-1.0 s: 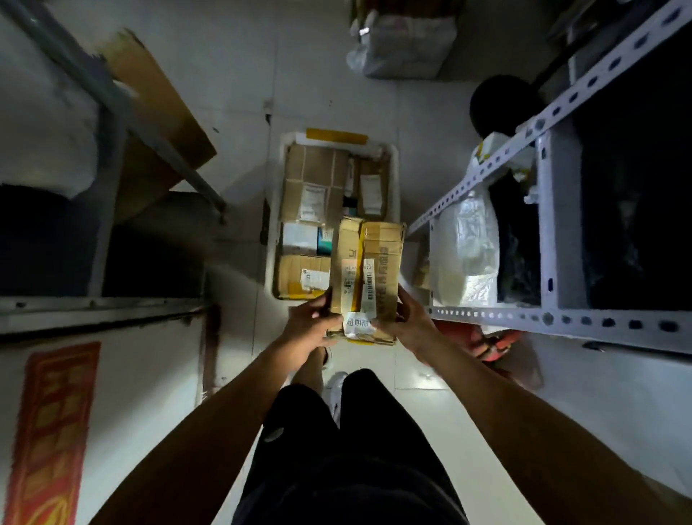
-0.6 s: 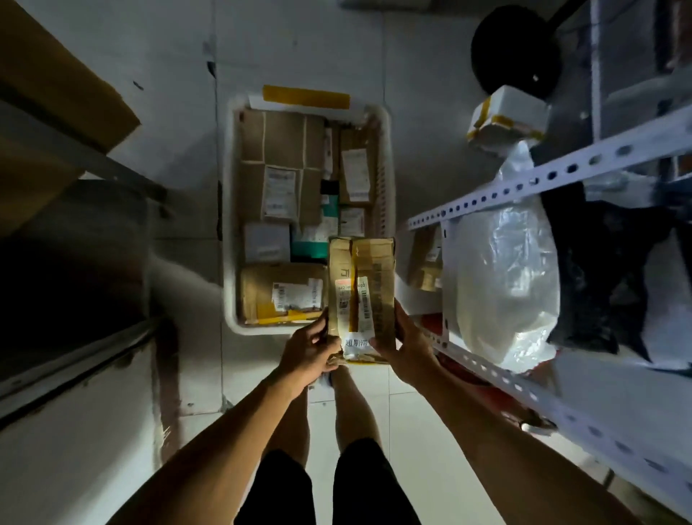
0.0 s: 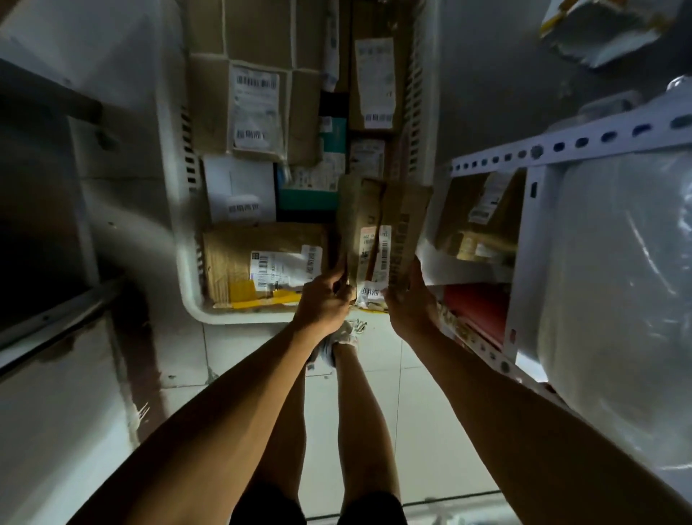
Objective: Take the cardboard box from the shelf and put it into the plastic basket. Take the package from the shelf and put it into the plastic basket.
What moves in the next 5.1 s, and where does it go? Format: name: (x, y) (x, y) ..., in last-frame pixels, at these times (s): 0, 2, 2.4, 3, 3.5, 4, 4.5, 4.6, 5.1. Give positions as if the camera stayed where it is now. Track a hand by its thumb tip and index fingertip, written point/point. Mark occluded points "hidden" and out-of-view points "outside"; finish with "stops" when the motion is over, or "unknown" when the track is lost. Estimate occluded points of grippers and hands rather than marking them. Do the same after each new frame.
worn taped cardboard box with printed characters: (381, 240) hidden hidden (376, 240) (379, 220) (379, 217) (374, 193) stops

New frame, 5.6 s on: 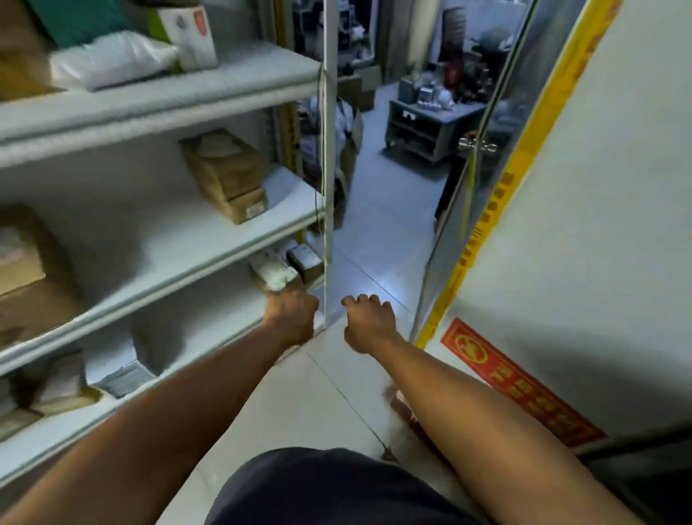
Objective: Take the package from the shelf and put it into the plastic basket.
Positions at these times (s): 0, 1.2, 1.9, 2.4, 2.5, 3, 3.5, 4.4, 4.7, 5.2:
wide cardboard box with slanted label: (224, 162) (221, 152) (228, 165) (226, 215) (222, 227) (281, 273) (404, 322) outside outside outside
left hand: (305, 315)/(313, 304) (230, 187)/(209, 188) (207, 173)/(207, 188) (212, 240)/(206, 248) (208, 254)/(204, 262) (262, 276)/(267, 295) (382, 309)/(379, 322) outside/(528, 521) outside outside
right hand: (351, 327)/(348, 302) (258, 195)/(259, 172) (250, 146)/(249, 168) (240, 215)/(245, 228) (240, 230)/(246, 239) (301, 279)/(316, 278) (419, 338)/(433, 335) outside outside outside

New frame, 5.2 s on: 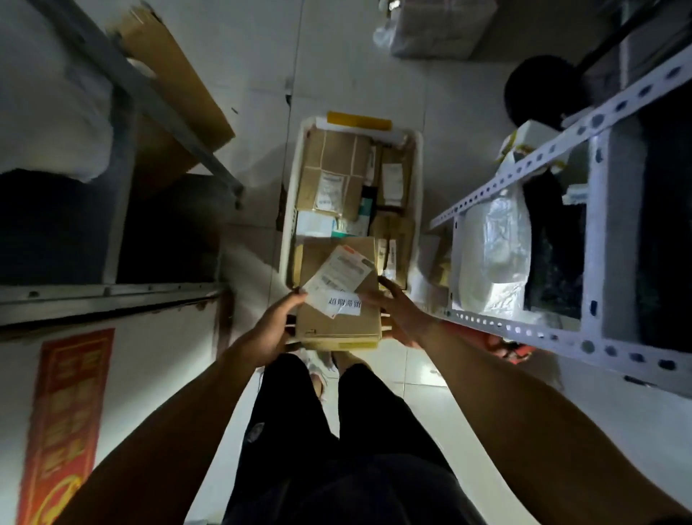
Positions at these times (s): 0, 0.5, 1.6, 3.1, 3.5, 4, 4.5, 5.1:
wide cardboard box with slanted label: (338, 292) (370, 199) (395, 188) stops
left hand: (309, 295)/(312, 304) (350, 195)/(354, 194) (348, 210)/(358, 202) outside outside outside outside outside
right hand: (357, 300)/(369, 281) (379, 205)/(390, 196) (380, 212)/(382, 203) outside outside outside outside outside

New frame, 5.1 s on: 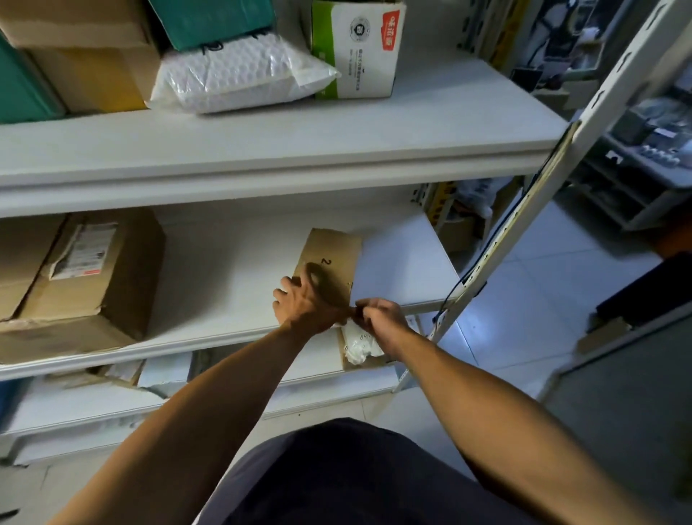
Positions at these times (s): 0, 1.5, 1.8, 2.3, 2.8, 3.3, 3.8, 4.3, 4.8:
narrow cardboard box marked 2: (327, 271) (377, 367) (398, 450) outside outside outside outside outside hidden
left hand: (356, 313)/(308, 268) (371, 369)/(375, 359) (394, 458)/(399, 439) outside outside unknown
right hand: (363, 319)/(352, 308) (384, 377)/(387, 353) (404, 473)/(422, 435) outside outside unknown

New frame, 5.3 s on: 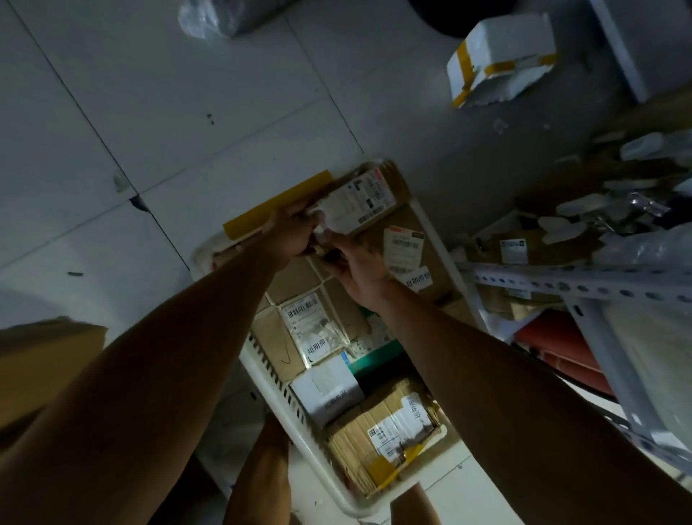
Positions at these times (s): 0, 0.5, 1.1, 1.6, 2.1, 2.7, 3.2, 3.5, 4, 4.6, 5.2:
left hand: (323, 211)/(319, 207) (318, 246)/(305, 238) outside unknown
right hand: (322, 238)/(328, 230) (349, 261)/(352, 252) outside unknown

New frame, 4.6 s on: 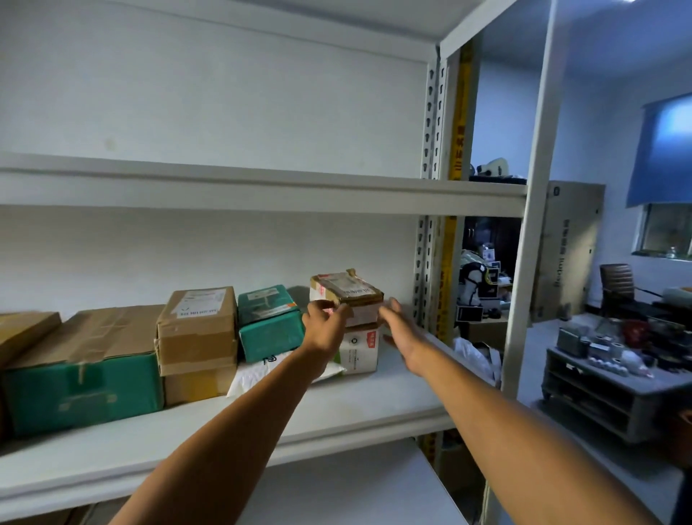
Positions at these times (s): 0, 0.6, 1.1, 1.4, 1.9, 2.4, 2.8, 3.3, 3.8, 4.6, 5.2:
small cardboard package with red and white tape: (347, 299) (360, 311) (391, 365) (434, 371) (549, 443) outside outside hidden hidden hidden hidden
left hand: (353, 307)/(335, 307) (353, 312)/(324, 307) (368, 363)/(357, 341) (406, 367)/(410, 351) (521, 433)/(532, 421) outside outside unknown
right hand: (377, 309)/(374, 305) (383, 305)/(390, 320) (400, 358)/(412, 365) (448, 358)/(472, 356) (566, 430)/(601, 433) outside outside unknown

